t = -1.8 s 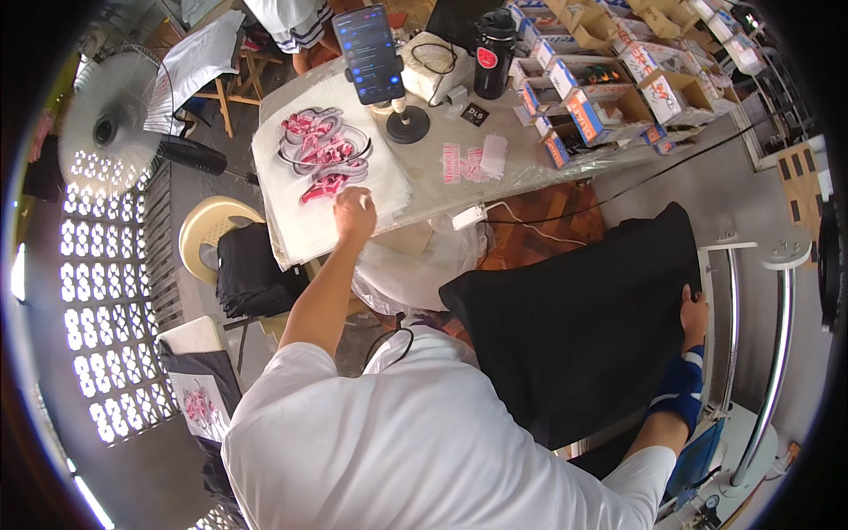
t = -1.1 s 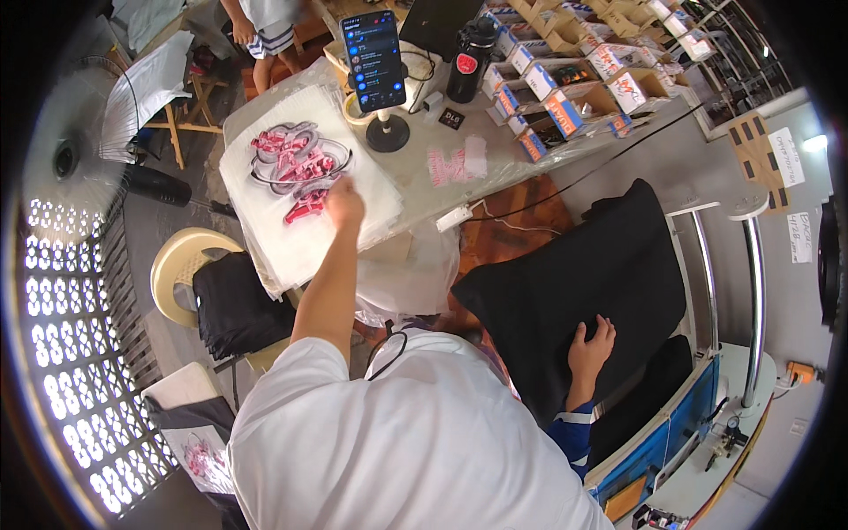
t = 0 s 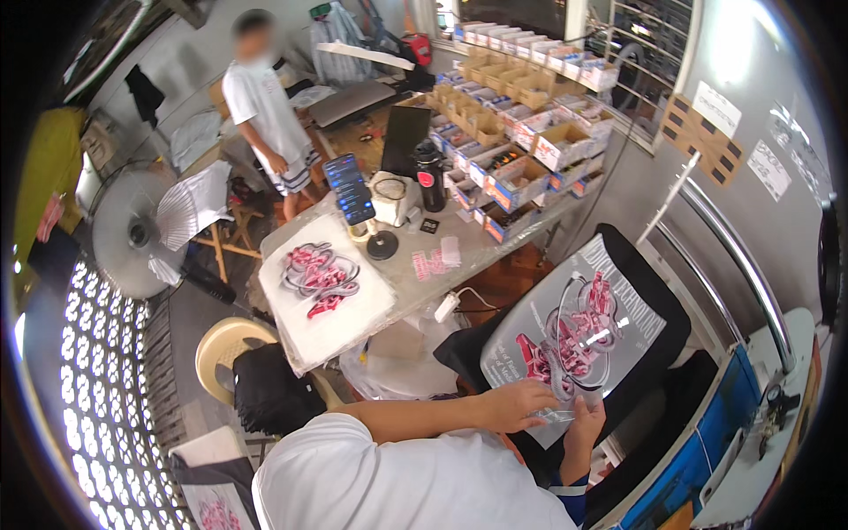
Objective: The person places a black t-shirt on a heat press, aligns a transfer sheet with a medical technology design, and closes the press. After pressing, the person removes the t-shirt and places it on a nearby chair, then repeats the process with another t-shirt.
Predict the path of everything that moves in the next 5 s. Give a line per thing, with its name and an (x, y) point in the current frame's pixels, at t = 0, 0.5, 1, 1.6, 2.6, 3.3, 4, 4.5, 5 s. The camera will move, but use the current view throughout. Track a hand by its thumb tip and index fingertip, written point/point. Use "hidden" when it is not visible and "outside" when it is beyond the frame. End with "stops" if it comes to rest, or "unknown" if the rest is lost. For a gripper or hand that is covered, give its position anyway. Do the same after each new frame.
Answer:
transfer sheet with pink microscope design: (576, 337) (595, 343) (596, 336) (593, 340) (599, 336) (591, 340) stops
left hand: (539, 420)/(554, 404) (517, 358)/(531, 336) (519, 351)/(533, 330) (617, 318)/(629, 306) (617, 253)/(622, 245) (533, 321)/(548, 306) (549, 293)/(554, 284) (582, 242)/(582, 252) (573, 225)/(579, 219)
right hand: (577, 397)/(584, 387) (616, 414)/(624, 414) (566, 427)/(591, 421) (568, 423)/(600, 413) (579, 419)/(607, 413) (590, 408)/(614, 398) (636, 395)/(640, 397) (674, 361)/(666, 358) (687, 355)/(682, 358)

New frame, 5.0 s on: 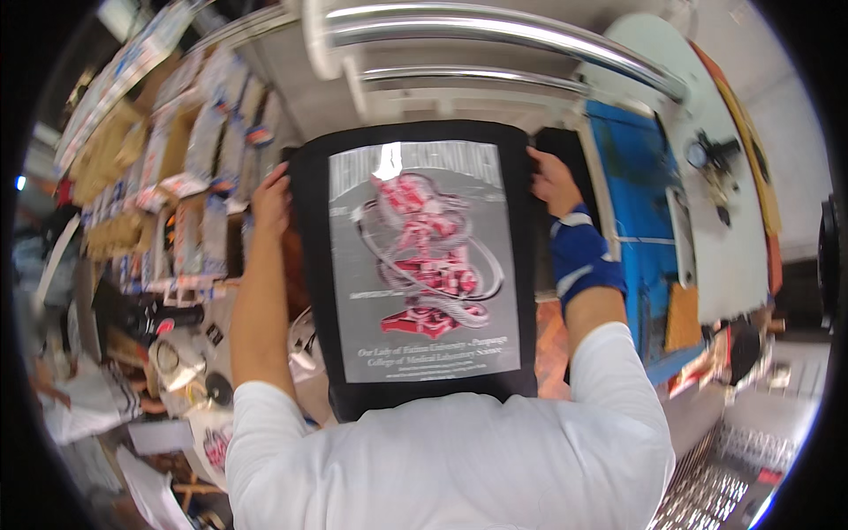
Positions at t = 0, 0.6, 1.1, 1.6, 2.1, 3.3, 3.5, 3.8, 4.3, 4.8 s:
plain black t-shirt: (421, 265) (427, 271) (427, 285) (429, 293) (423, 300) (429, 315) stops
left hand: (294, 173)/(293, 159) (292, 175)/(289, 156) (353, 339)/(352, 330) (317, 301)/(319, 298) (294, 326)/(295, 319) (351, 349)/(343, 339) stops
right hand: (533, 150)/(529, 154) (541, 155)/(540, 152) (500, 334)/(505, 323) (536, 298)/(535, 293) (558, 308)/(552, 305) (505, 342)/(513, 332) (505, 343)/(514, 332) (505, 342)/(514, 331) (507, 341)/(514, 330) (514, 331)/(522, 319)

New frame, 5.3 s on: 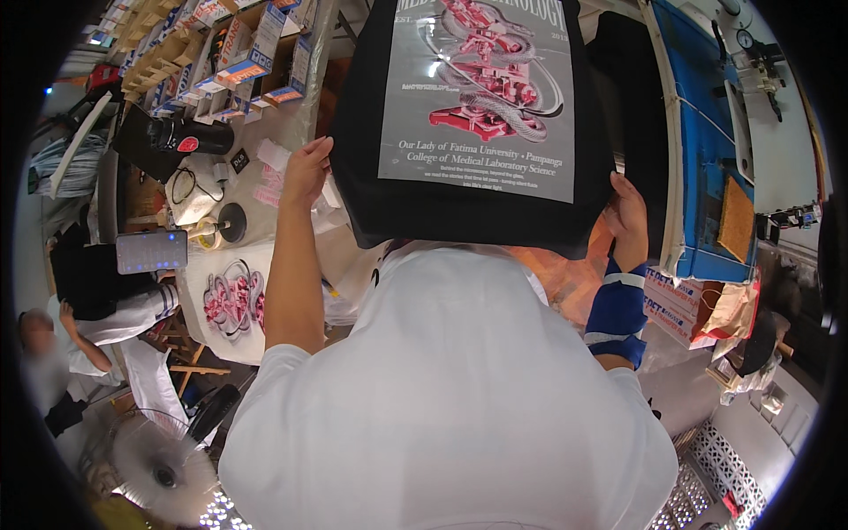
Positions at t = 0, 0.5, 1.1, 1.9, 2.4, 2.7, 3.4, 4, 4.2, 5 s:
left hand: (329, 139)/(335, 139) (331, 156)/(338, 153) (330, 40)/(350, 46) (334, 20)/(347, 21) (367, 145)/(370, 131) (395, 165)/(391, 151) (395, 163)/(391, 149) (398, 153)/(395, 141) (445, 169)/(450, 163) (464, 190)/(474, 180)
right hand: (613, 171)/(606, 171) (584, 181)/(578, 176) (595, 40)/(577, 40) (615, 54)/(610, 56) (574, 161)/(583, 143) (550, 173)/(560, 161) (550, 171)/(561, 158) (551, 166)/(563, 154) (550, 165)/(562, 157) (770, 226)/(777, 229)

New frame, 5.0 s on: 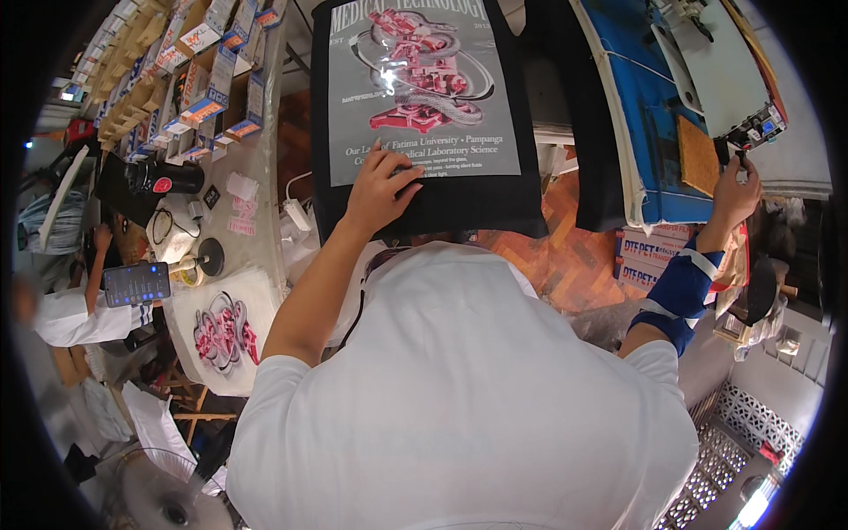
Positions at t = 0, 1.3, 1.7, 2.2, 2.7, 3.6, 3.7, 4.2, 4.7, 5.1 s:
blue and white heat press head: (682, 79) (682, 79) (682, 79) (682, 79) (682, 79) (682, 79) (682, 79) (674, 75) (584, 47) (458, 43)
left hand: (415, 186)/(421, 173) (421, 185)/(423, 173) (420, 187)/(422, 171) (420, 189)/(423, 173) (404, 53)/(404, 43) (392, 3)/outside (359, 13)/(358, 9) (310, 227)/(311, 224) (374, 309)/(375, 308) (364, 286)/(367, 286)
right hand: (735, 155)/(744, 158) (455, 188)/(450, 172) (454, 185)/(448, 176) (450, 185)/(449, 177) (442, 177)/(447, 167) (458, 162)/(462, 148) (544, 139)/(552, 126) (699, 130)/(718, 143) (609, 111)/(670, 102) (436, 102)/(518, 5)

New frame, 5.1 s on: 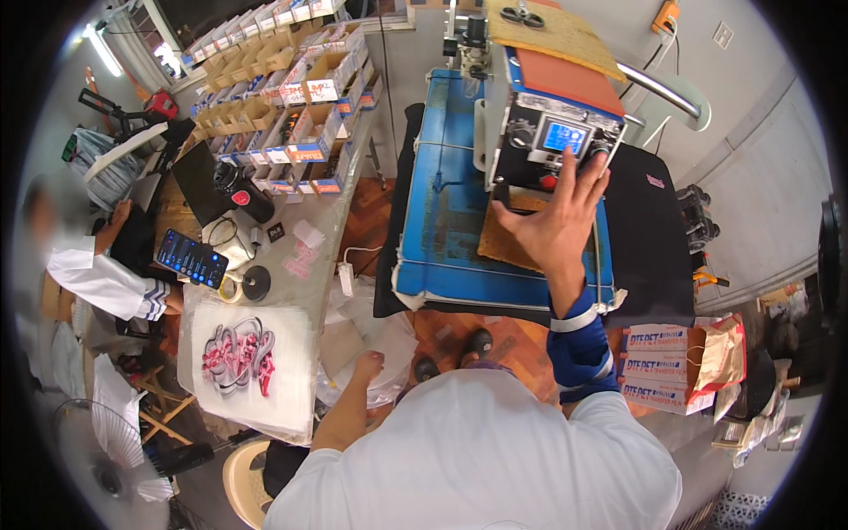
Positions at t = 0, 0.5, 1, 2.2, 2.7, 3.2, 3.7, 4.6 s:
black t-shirt with printed design: (645, 238) (645, 238) (645, 238) (714, 334) (590, 401) (610, 373) (623, 320) (685, 250)
blue and white heat press head: (519, 166) (511, 160) (472, 148) stops
left hand: (384, 365)/(386, 366) (397, 405)/(391, 407) (554, 323)/(559, 327) (695, 384)/(698, 379) (571, 405)/(577, 384) (574, 424)/(559, 409) (583, 333)/(577, 324) (629, 211)/(633, 202)
right hand: (506, 203)/(567, 145) (475, 200)/(533, 146) (573, 286)/(577, 259) (740, 324)/(718, 320) (635, 438)/(635, 419) (683, 341)/(680, 333) (683, 307)/(683, 302) (739, 246)/(738, 240)

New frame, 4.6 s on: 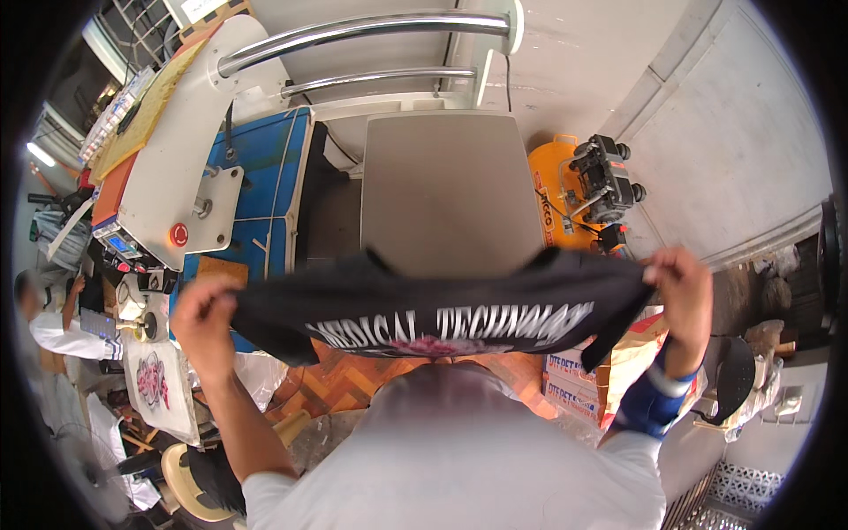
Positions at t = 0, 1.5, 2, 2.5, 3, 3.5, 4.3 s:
black t-shirt with printed design: (444, 311) (448, 250) (451, 248) (451, 251) (453, 261) (452, 257) (453, 247)
left hand: (235, 294)/(232, 282) (356, 140)/(353, 151) (363, 128)/(357, 132) (435, 146)/(436, 132) (385, 222)/(370, 200) (369, 133)/(356, 146) (426, 138)/(429, 127)
right hand: (644, 274)/(645, 261) (528, 133)/(535, 141) (535, 134)/(537, 140) (453, 149)/(462, 131) (519, 212)/(530, 193) (530, 133)/(531, 141) (461, 148)/(467, 133)

